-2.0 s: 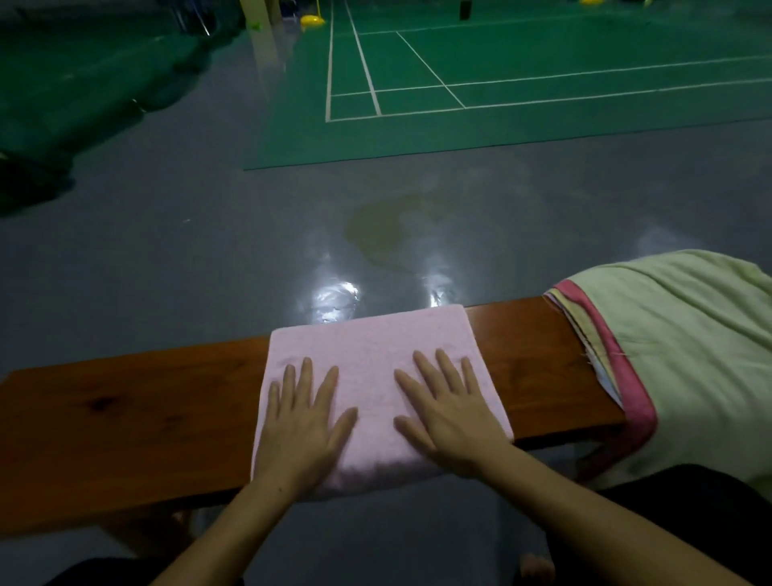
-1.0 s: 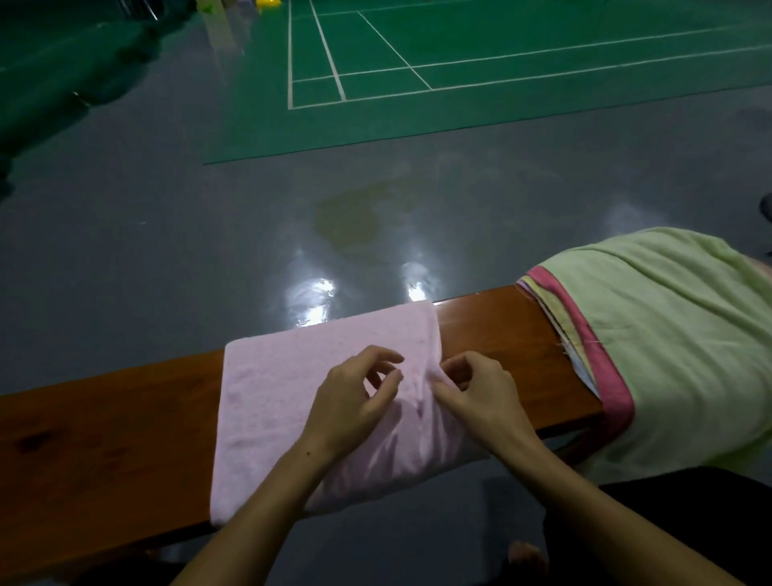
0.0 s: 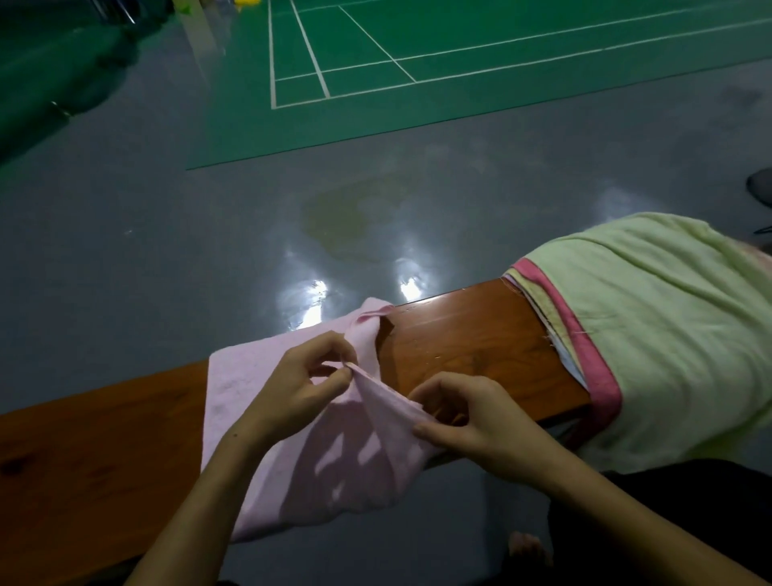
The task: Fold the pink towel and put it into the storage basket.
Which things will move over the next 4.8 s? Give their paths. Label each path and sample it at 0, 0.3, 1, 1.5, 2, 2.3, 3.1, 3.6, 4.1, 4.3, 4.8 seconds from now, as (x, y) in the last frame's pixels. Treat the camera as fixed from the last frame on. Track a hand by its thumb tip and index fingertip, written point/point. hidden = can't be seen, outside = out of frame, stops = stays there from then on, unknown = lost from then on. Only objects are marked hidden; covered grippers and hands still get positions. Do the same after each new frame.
pale pink towel: (320, 429) (319, 427) (298, 425) (286, 428) (250, 418) (268, 468) (347, 403) (347, 419) (332, 399) (332, 385) (342, 395)
left hand: (352, 367)/(357, 368) (338, 355)/(341, 355) (307, 358)/(296, 351) (271, 357)/(250, 359) (153, 291)/(93, 274) (65, 264)/(1, 212) (274, 311)/(252, 318) (279, 299)/(264, 294) (348, 454)/(313, 402) (339, 430)/(315, 380) (312, 456)/(303, 420)
right hand: (412, 426)/(409, 404) (395, 397)/(394, 388) (352, 343)/(350, 334) (354, 335)/(351, 329) (314, 289)/(323, 281) (319, 237)/(322, 229) (354, 300)/(364, 303) (355, 288)/(357, 278) (354, 435)/(348, 398) (345, 421)/(348, 369) (392, 432)/(389, 393)

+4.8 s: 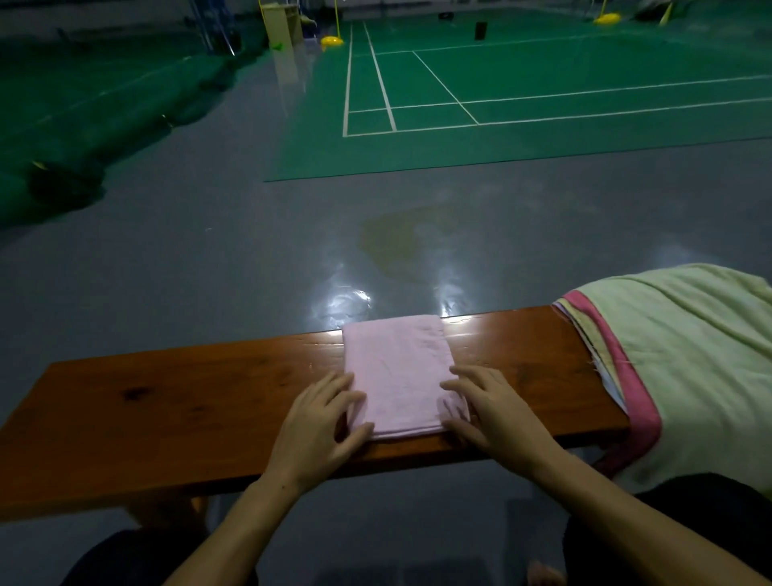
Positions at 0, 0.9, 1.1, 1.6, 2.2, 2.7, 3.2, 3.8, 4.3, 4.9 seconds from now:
pale pink towel: (402, 378) (395, 363) (400, 369) (406, 411) (399, 393) (396, 395) (391, 386) (396, 387) (392, 366) (387, 390)
left hand: (371, 425)/(364, 396) (364, 399)/(359, 391) (365, 408)/(358, 403) (370, 423)/(373, 386) (352, 334)/(358, 346) (341, 343)/(335, 347) (381, 396)/(372, 360) (360, 416)/(364, 397) (358, 420)/(367, 389) (347, 375)/(343, 379)
right hand: (442, 416)/(441, 384) (428, 398)/(435, 392) (437, 400)/(443, 398) (440, 389)/(435, 387) (431, 347)/(430, 347) (435, 337)/(452, 351) (393, 399)/(391, 356) (438, 391)/(437, 370) (435, 409)/(421, 377) (428, 364)/(430, 374)

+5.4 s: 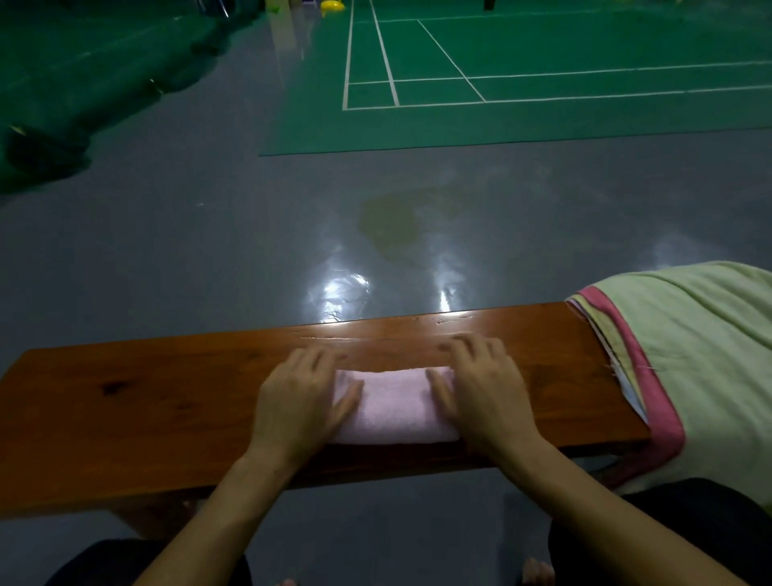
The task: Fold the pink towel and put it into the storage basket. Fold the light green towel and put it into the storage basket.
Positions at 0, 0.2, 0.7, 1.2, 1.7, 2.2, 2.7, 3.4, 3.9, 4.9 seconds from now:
pale pink towel: (393, 406) (393, 406) (390, 415) (376, 417) (297, 383) outside outside outside outside hidden
left hand: (357, 381)/(343, 363) (380, 405)/(377, 370) (364, 392)/(329, 379) (361, 377)/(350, 366) (259, 350)/(248, 339) outside outside outside outside outside
right hand: (432, 371)/(442, 351) (389, 425)/(392, 376) (414, 406)/(424, 394) (384, 407)/(398, 392) (337, 410)/(342, 387) outside outside outside outside (140, 515)/(138, 510)

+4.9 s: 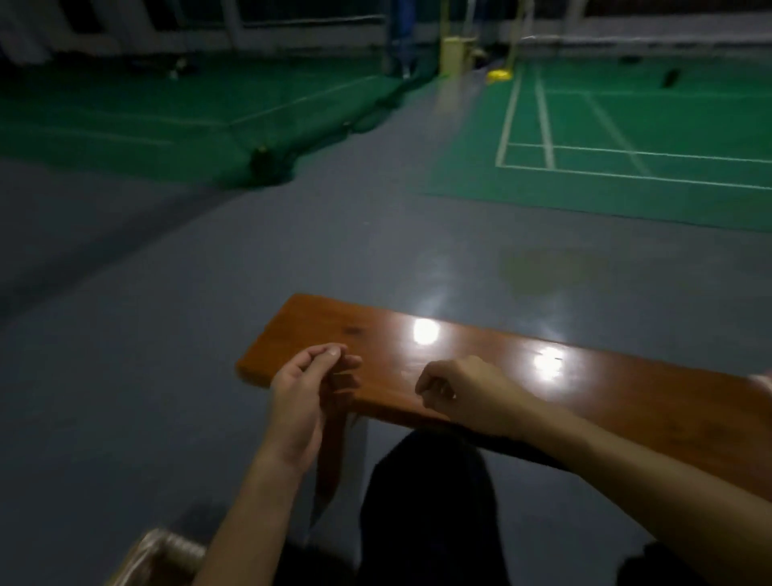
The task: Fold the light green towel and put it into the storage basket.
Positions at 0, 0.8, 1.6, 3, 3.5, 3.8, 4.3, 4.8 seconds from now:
light green towel: outside outside outside (562, 414) (562, 414) (569, 414) (575, 405) (589, 411)
left hand: (338, 354)/(345, 352) outside outside (518, 389)/(512, 370) (514, 384)/(492, 363) (493, 366)/(476, 364) (498, 352)/(486, 344) (501, 341)/(492, 330)
right hand: (430, 394)/(423, 393) outside outside (586, 407)/(597, 383) (649, 405)/(661, 393) (663, 406)/(675, 421) (672, 399)/(666, 375) (711, 405)/(706, 381)

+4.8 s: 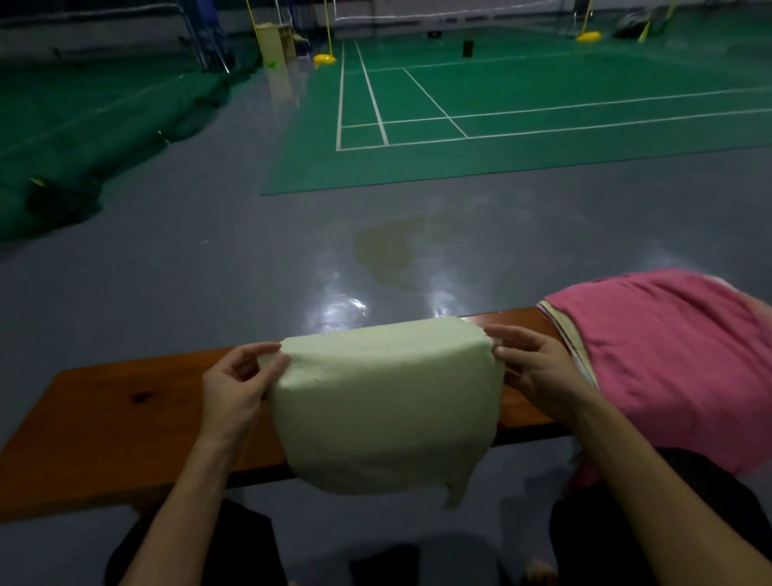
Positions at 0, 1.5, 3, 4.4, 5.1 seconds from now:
light green towel: (386, 405) (370, 291) (389, 405) (384, 393) (364, 385)
left hand: (286, 361)/(279, 350) (207, 188)/(186, 174) (290, 319)/(289, 323) (346, 390)/(329, 370) (433, 370)/(447, 348)
right hand: (491, 354)/(483, 334) (514, 193)/(528, 173) (445, 301)/(449, 308) (474, 386)/(491, 379) (432, 382)/(433, 366)

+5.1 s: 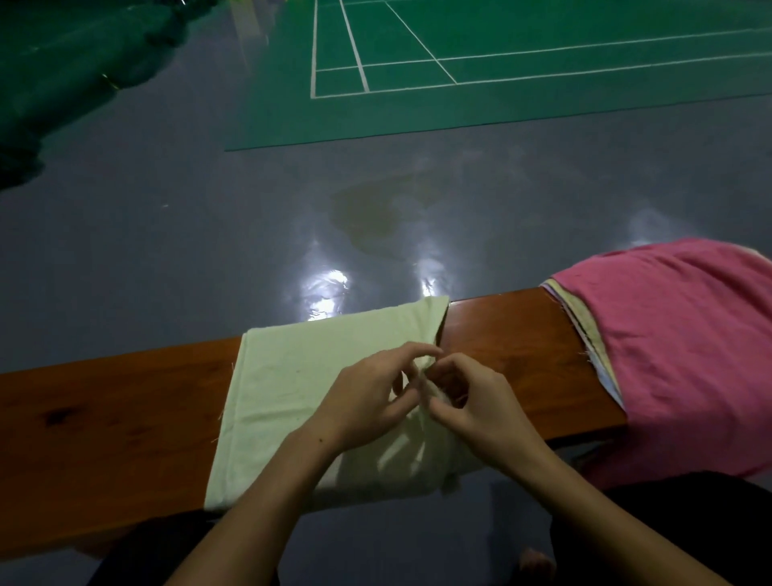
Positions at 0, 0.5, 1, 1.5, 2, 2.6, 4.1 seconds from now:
light green towel: (335, 405) (334, 417) (338, 418) (324, 412) (315, 417) (310, 421) (398, 558)
left hand: (423, 383)/(441, 355) (392, 360)/(398, 363) (348, 354)/(353, 357) (336, 366)/(336, 373) (300, 378)/(302, 390) (288, 383)/(284, 397) (196, 336)/(217, 312)
right hand: (421, 398)/(423, 377) (426, 430)/(427, 397) (428, 400)/(426, 396) (396, 345)/(387, 335) (382, 355)/(374, 347) (382, 358)/(372, 353) (506, 305)/(494, 311)

